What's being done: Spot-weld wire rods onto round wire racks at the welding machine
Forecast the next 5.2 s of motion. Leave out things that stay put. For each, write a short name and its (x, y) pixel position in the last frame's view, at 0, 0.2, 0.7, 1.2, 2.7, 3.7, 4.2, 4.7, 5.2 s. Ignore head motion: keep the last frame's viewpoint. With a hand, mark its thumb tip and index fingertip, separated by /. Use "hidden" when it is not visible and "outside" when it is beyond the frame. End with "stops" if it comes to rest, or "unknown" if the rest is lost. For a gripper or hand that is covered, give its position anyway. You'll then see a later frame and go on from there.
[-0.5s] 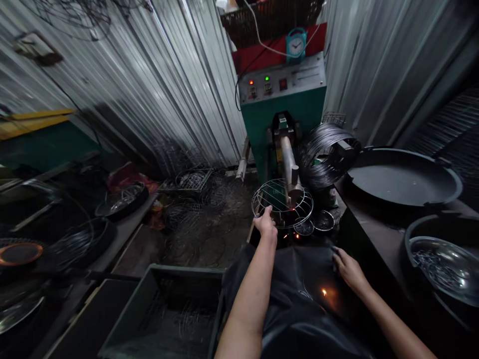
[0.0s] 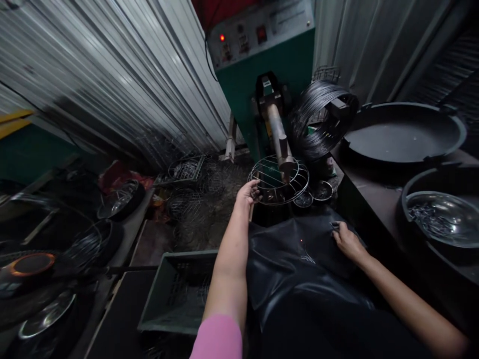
right hand: (333, 231)/(331, 224) (332, 230)/(330, 227) (324, 218)/(325, 217) (290, 193)/(289, 192) (290, 188)/(290, 189) (300, 200)/(295, 194) (287, 196)/(286, 197) (287, 193)/(287, 196) (287, 188)/(286, 190)

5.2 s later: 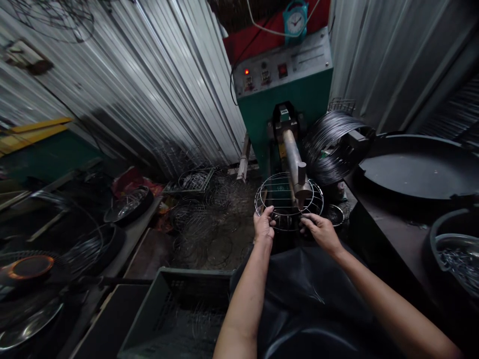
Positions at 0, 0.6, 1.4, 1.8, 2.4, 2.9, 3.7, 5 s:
round wire rack: (289, 201) (288, 203) (291, 205) (290, 203) (287, 199) (289, 200) (290, 204) (301, 208)
left hand: (273, 206)/(263, 206) (273, 204)/(265, 209) (272, 204)/(266, 214) (272, 203)/(265, 213) (272, 207)/(261, 208) (276, 209)/(265, 211) (270, 204)/(257, 204) (297, 216)/(289, 201)
right hand: (300, 217)/(299, 219) (302, 219)/(300, 216) (316, 285)/(317, 289) (338, 270)/(340, 275) (300, 222)/(297, 223) (303, 218)/(301, 221) (323, 228)/(320, 219) (324, 187)/(321, 191)

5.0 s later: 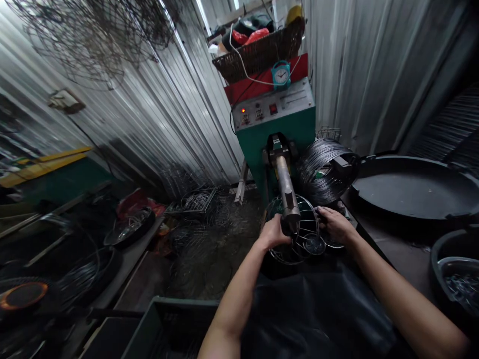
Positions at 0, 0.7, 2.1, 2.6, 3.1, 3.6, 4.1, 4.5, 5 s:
round wire rack: (295, 229) (291, 239) (293, 250) (294, 249) (295, 250) (294, 252) (295, 256) (294, 250) (296, 251)
left hand: (292, 239)/(284, 223) (290, 260)/(283, 237) unknown
right hand: (315, 209)/(313, 213) (312, 235)/(312, 237) (306, 243)/(305, 241) (302, 238)/(302, 241) (305, 248)/(307, 251) (304, 245)/(307, 250) (310, 260)/(309, 260) (304, 241)/(303, 243) (308, 257)/(307, 256)

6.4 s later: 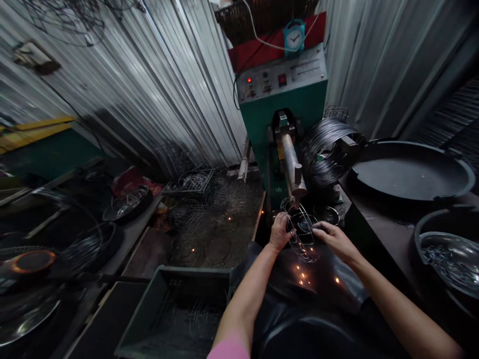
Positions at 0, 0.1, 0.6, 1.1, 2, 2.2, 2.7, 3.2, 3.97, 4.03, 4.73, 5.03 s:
left hand: (294, 229)/(291, 217) (295, 229)/(290, 215) (294, 227)/(288, 211) (292, 229)/(284, 209) (298, 229)/(287, 211) (298, 229)/(286, 212) (298, 226)/(287, 212) (294, 218)/(286, 212) (291, 217)/(291, 216) (292, 219)/(291, 216) (288, 216)/(291, 221) (290, 216)/(293, 221)
right hand: (311, 229)/(310, 232) (309, 223)/(309, 225) (305, 217)/(304, 220) (308, 223)/(307, 224) (304, 218)/(303, 220) (307, 223)/(307, 226) (308, 227)/(308, 229) (300, 211)/(301, 214) (305, 218)/(306, 221) (306, 222)/(307, 224) (301, 212)/(303, 215) (301, 212)/(302, 215)

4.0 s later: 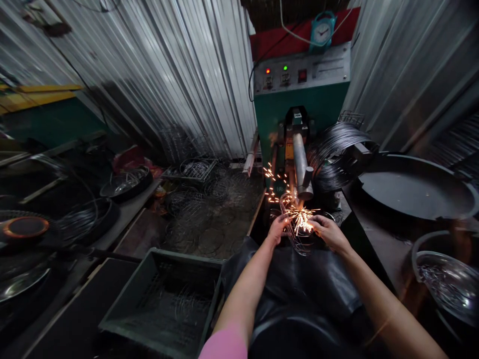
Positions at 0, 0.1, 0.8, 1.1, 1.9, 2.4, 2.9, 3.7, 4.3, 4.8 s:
left hand: (291, 219)/(291, 217) (292, 220)/(291, 217) (289, 217)/(291, 222) (290, 217)/(292, 223) (287, 216)/(290, 224) (285, 217)/(291, 225) (298, 238)/(292, 221) (296, 232)/(290, 215) (297, 229)/(289, 214) (296, 227)/(288, 215)
right hand: (307, 221)/(307, 224) (308, 225)/(308, 227) (304, 215)/(304, 218) (303, 215)/(303, 218) (305, 221)/(306, 219) (308, 222)/(308, 221) (313, 232)/(312, 236) (304, 216)/(303, 219) (306, 219)/(306, 221) (310, 228)/(310, 231)

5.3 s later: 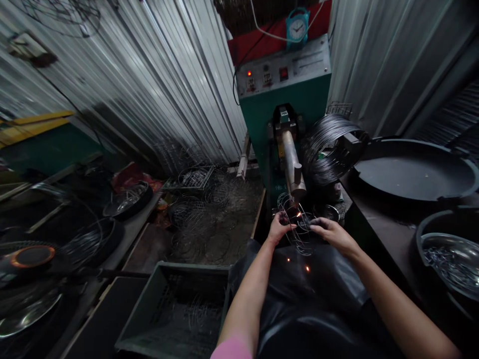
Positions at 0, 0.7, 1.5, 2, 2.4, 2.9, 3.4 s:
round wire rack: (296, 225) (297, 224) (299, 225) (298, 224) (288, 233) (273, 245) (276, 243)
right hand: (309, 225)/(308, 226) (319, 237)/(317, 237) (326, 249)/(325, 249) (332, 249)/(330, 249) (331, 253)/(331, 254) (346, 250)/(345, 249) (347, 250)/(346, 249)

